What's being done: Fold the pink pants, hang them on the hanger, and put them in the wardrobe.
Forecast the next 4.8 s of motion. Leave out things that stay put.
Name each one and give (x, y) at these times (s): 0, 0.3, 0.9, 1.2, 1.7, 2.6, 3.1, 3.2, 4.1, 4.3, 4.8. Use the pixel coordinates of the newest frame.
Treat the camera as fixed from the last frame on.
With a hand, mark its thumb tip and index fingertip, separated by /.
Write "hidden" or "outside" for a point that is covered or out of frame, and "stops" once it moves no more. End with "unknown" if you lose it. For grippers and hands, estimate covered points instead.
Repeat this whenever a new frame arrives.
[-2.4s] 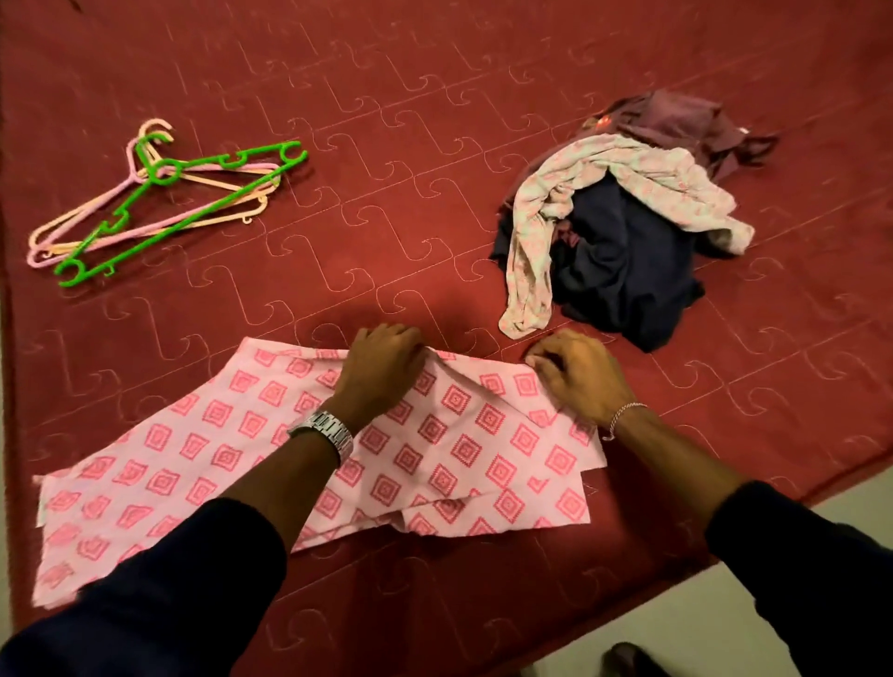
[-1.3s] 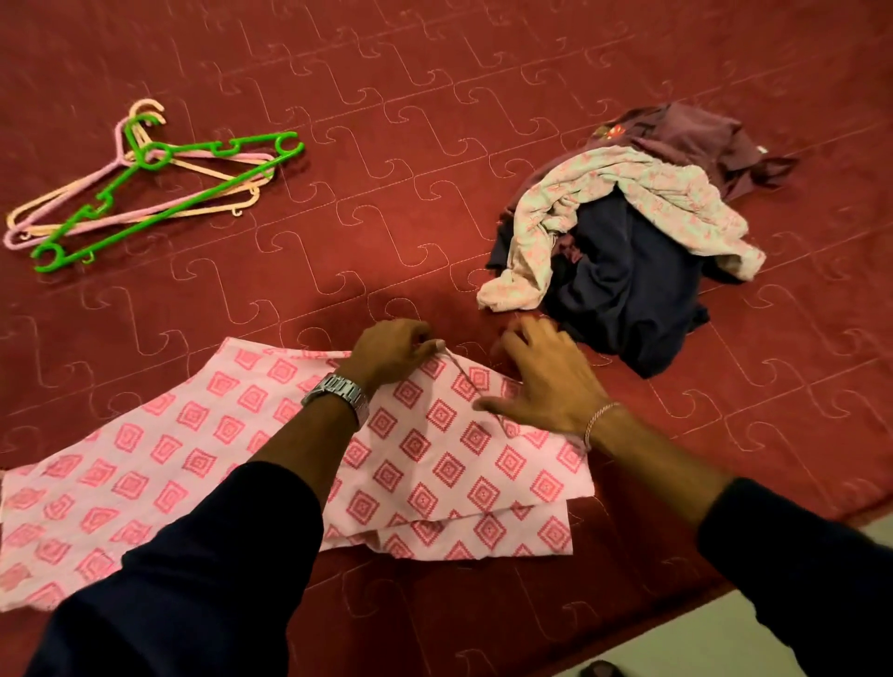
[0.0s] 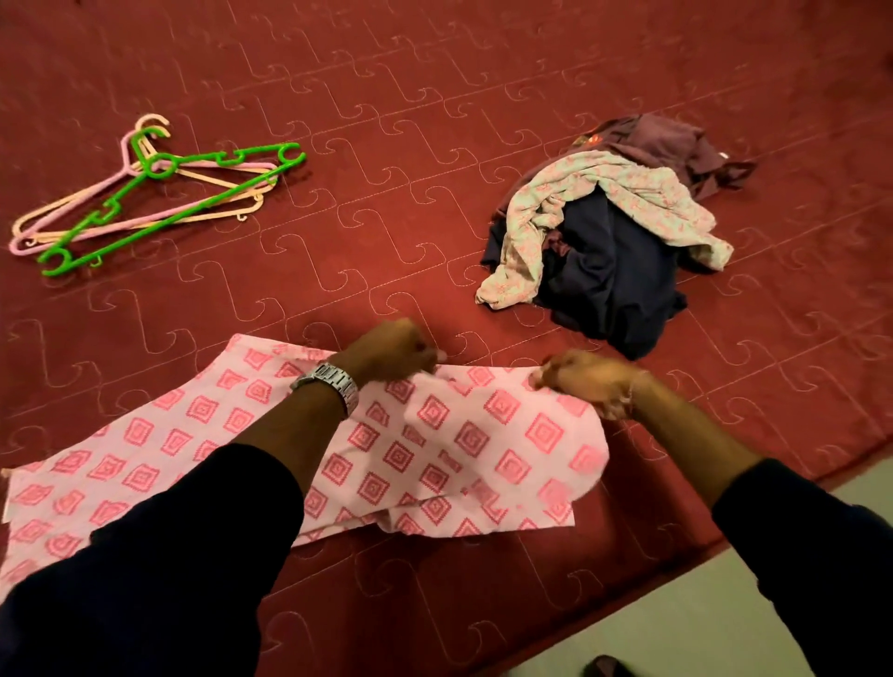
pink diamond-patterned pants: (335, 454) (346, 451) (283, 413) (279, 416) (287, 423) (309, 421) (324, 423) (318, 422) (362, 438) (363, 436) (373, 455)
left hand: (441, 353)/(423, 369) (447, 369)/(441, 344) (447, 313)/(436, 317) (460, 331)/(439, 323) (440, 324)/(430, 316) (419, 466)/(414, 450) (416, 496)/(403, 495) (401, 482)/(387, 486) (245, 423)/(225, 382) (249, 436)/(215, 388) (222, 441)/(190, 391)
right hand: (530, 380)/(536, 395) (528, 378)/(543, 356) (547, 307)/(561, 308) (529, 315)/(552, 303) (527, 319)/(557, 306) (576, 387)/(594, 406) (582, 407)/(603, 416) (573, 400)/(594, 391) (238, 335)/(242, 341) (235, 326)/(241, 328) (267, 391)/(274, 348)

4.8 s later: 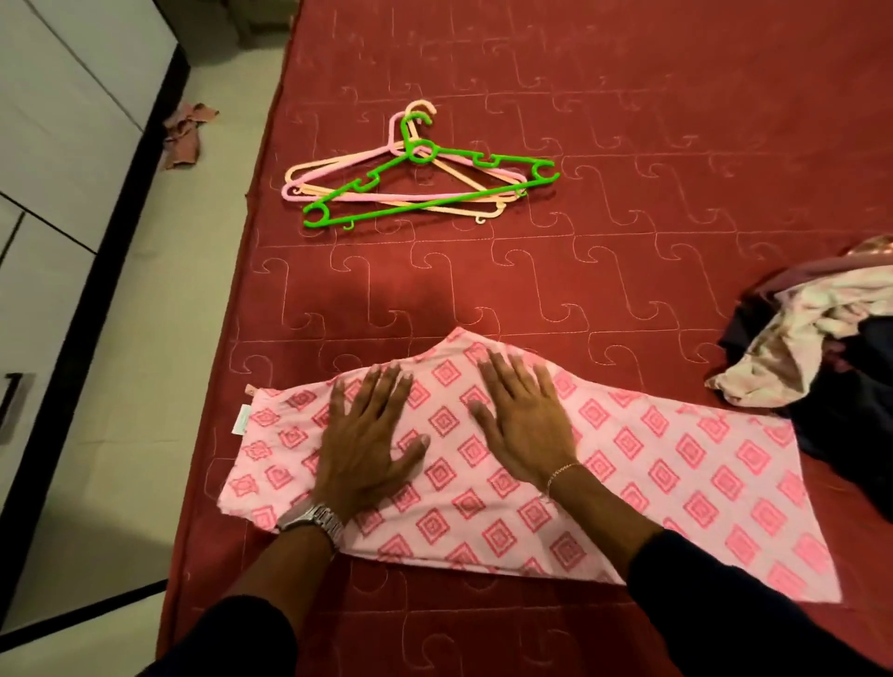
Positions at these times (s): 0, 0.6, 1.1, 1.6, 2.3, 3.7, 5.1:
pink diamond-patterned pants: (502, 482) (504, 487) (456, 468) (456, 468) (456, 468) (521, 411) (585, 447)
green plastic hanger: (427, 176) (427, 176) (427, 176) (427, 179) (387, 236) (237, 413) (371, 407)
left hand: (424, 435)/(404, 374) (462, 375)/(445, 321) (375, 234)/(363, 204) (359, 225)/(340, 184) (341, 246)/(338, 268) (183, 459)/(197, 450) (360, 440)/(329, 438)
right hand: (476, 402)/(487, 359) (490, 347)/(500, 311) (447, 212)/(442, 184) (438, 206)/(439, 206) (425, 267)/(416, 262) (222, 442)/(264, 433) (446, 460)/(444, 458)

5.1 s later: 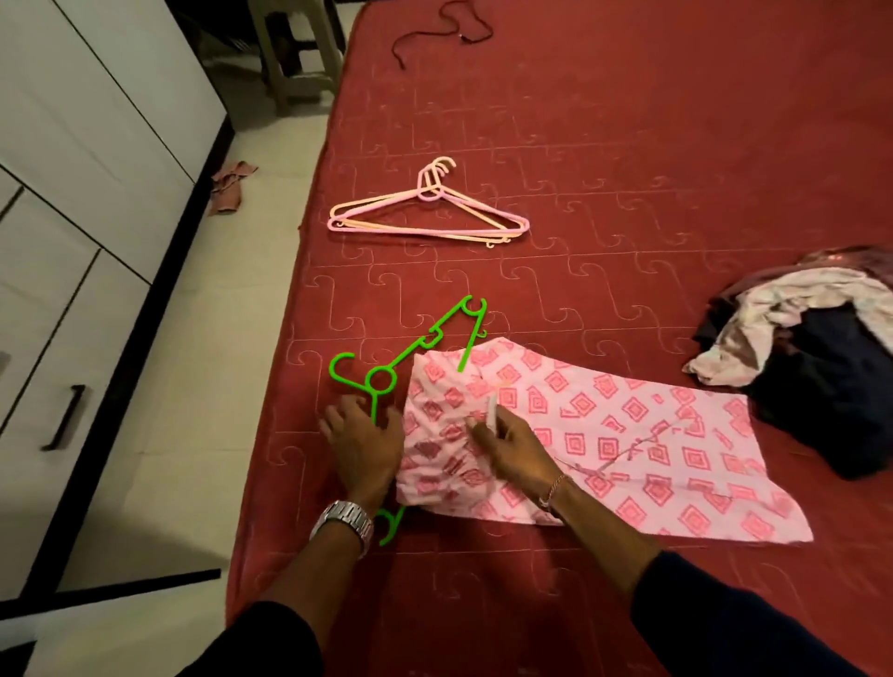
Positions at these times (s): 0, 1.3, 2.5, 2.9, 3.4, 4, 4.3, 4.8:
pink diamond-patterned pants: (586, 440) (550, 466) (588, 457) (553, 464) (577, 458) (561, 449) (557, 449) (565, 450)
green plastic hanger: (405, 388) (414, 378) (413, 379) (412, 378) (480, 366) (524, 367) stops
left hand: (397, 411)/(371, 411) (474, 373)/(457, 385) (423, 384)/(412, 392) (390, 397)/(386, 405) (453, 378)/(447, 378) (496, 379)/(490, 386) (501, 381)/(492, 387) (493, 384)/(487, 391)
right hand: (468, 422)/(465, 423) (535, 353)/(540, 344) (512, 380)/(512, 373) (561, 384)/(558, 366) (694, 417)/(710, 404) (737, 434)/(724, 447) (706, 435)/(706, 413) (770, 391)/(775, 400)

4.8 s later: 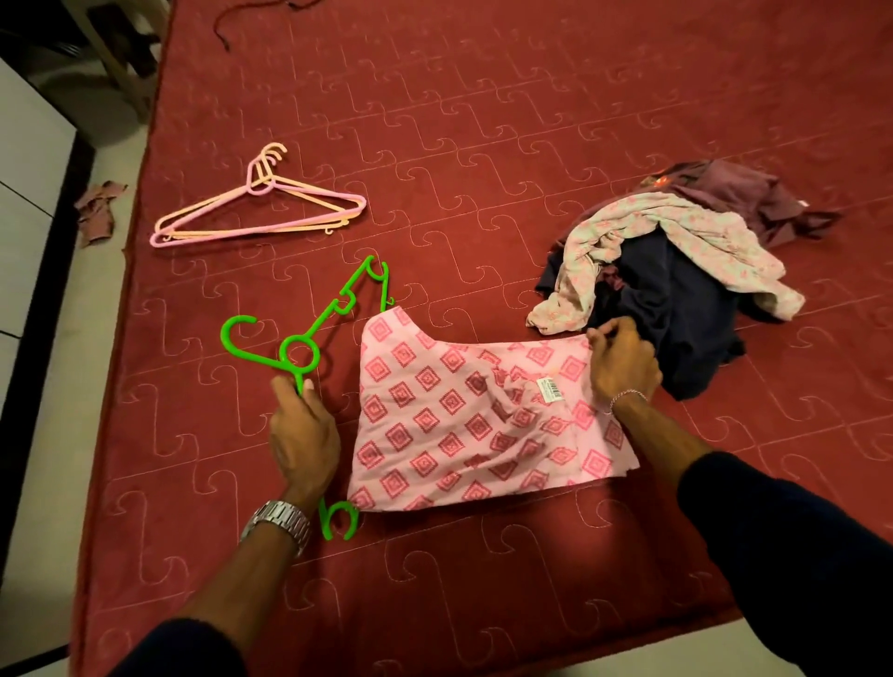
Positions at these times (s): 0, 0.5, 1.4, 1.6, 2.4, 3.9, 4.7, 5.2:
green plastic hanger: (325, 366) (321, 370) (325, 338) (311, 291) hidden hidden hidden hidden
left hand: (302, 385)/(300, 393) (299, 390)/(298, 400) (303, 362)/(303, 371) (285, 319)/(293, 335) unknown
right hand: (596, 330)/(604, 337) (517, 392)/(549, 421) (485, 359)/(531, 332) (411, 256)/(415, 183) unknown

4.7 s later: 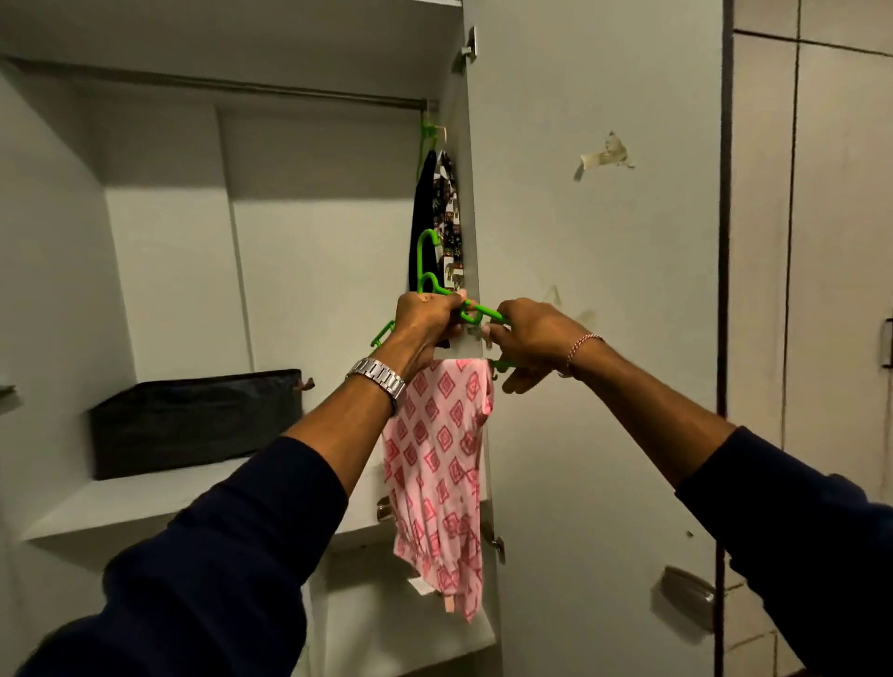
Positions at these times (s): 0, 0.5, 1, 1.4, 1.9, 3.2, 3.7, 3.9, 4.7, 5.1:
pink diamond-patterned pants: (440, 468) (433, 360) (371, 304) (362, 277) (385, 235) (385, 238) (351, 242) (351, 242) hidden hidden
green plastic hanger: (440, 300) (425, 256) (376, 222) (373, 197) (389, 157) (404, 159) (387, 165) (387, 165) hidden hidden
left hand: (466, 296)/(464, 303) (428, 252)/(428, 262) (382, 242)/(373, 222) (378, 218)/(371, 198) (391, 178)/(385, 159) (408, 182)/(403, 174) (429, 223)/(429, 212) (467, 255)/(469, 234) (801, 462)/(835, 412) outside
right hand: (479, 330)/(492, 330) (455, 261)/(455, 268) (404, 212)/(406, 209) (402, 180)/(402, 178) (407, 134)/(414, 129) (430, 150)/(436, 142) (437, 215)/(439, 205) (465, 256)/(467, 241) (874, 529)/outside outside

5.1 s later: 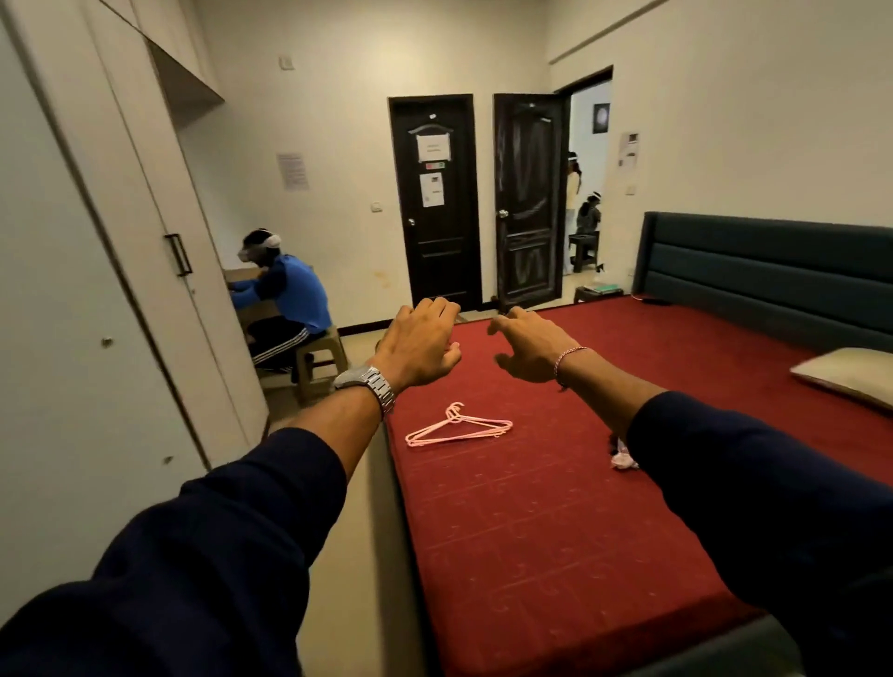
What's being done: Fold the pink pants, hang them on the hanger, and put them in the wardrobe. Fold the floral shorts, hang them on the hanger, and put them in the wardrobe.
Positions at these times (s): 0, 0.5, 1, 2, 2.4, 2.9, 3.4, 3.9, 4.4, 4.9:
pale floral shorts: (622, 455) (622, 455) (622, 455) (666, 451) (615, 441) (619, 399) (553, 352) (556, 348) (540, 359) (561, 346)
left hand: (459, 345)/(455, 312) (547, 356)/(542, 334) (623, 401)/(616, 389) (625, 462)/(622, 460) (606, 416)/(608, 424) (605, 315)/(601, 328) (579, 240)/(581, 246) (580, 268)/(572, 232) (560, 272)/(560, 266) (561, 224)/(560, 219)
right hand: (496, 359)/(491, 327) (578, 370)/(578, 353) (662, 416)/(663, 411) (639, 425)/(635, 419) (640, 390)/(642, 390) (617, 325)/(626, 324) (592, 299)/(594, 299) (567, 264)/(569, 257) (594, 257)/(591, 247) (581, 275)/(577, 274)

